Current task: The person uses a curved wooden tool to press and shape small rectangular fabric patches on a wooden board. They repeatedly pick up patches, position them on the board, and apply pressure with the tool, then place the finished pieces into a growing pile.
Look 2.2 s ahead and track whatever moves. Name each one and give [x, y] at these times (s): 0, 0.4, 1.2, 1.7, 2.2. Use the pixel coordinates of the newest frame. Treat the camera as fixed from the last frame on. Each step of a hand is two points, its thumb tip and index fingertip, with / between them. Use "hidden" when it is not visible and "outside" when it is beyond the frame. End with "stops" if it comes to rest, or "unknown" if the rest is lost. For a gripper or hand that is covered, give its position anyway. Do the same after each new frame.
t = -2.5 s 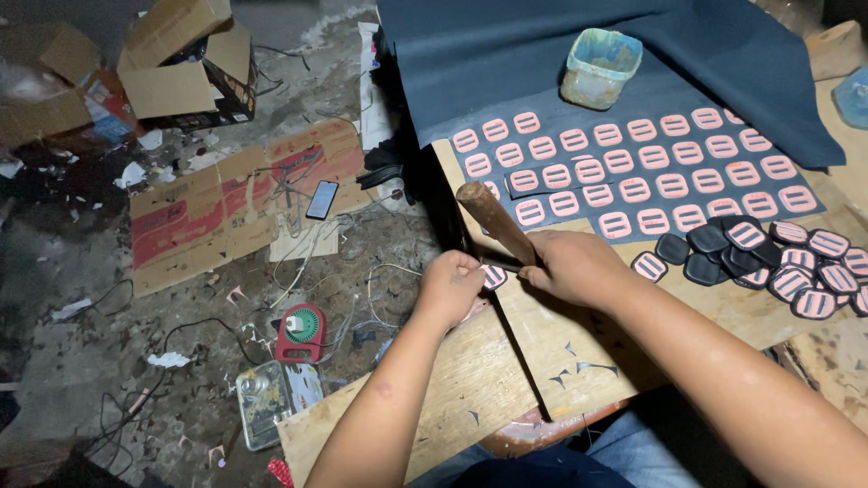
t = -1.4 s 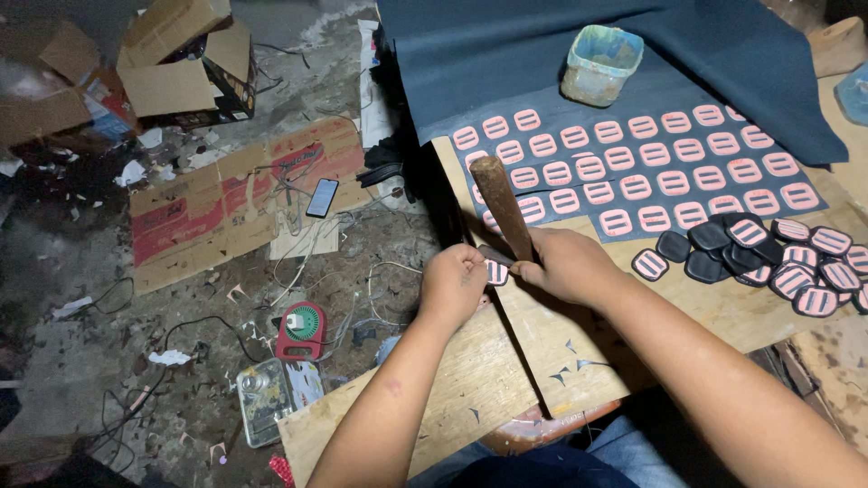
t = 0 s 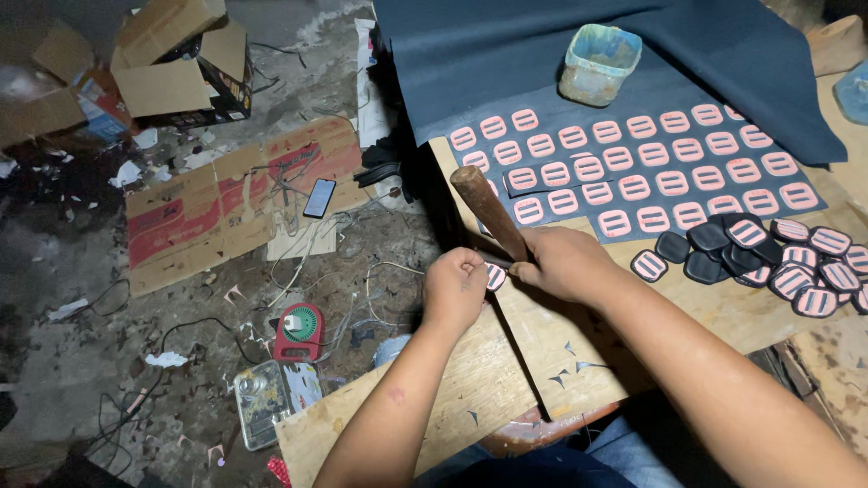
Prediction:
wooden-handled blade tool: [492, 220] [499, 217] [497, 226] [492, 231] [660, 314]
pink and black buckle patch: [492, 277] [493, 275] [494, 276] [496, 278] [490, 305]
left hand: [483, 269]/[484, 271] [485, 272]/[485, 271] [487, 272]/[486, 270] [487, 270]/[486, 272] [481, 308]/[476, 298]
right hand: [516, 272]/[518, 251] [519, 274]/[520, 252] [523, 276]/[525, 257] [523, 273]/[522, 254] [587, 327]/[590, 301]

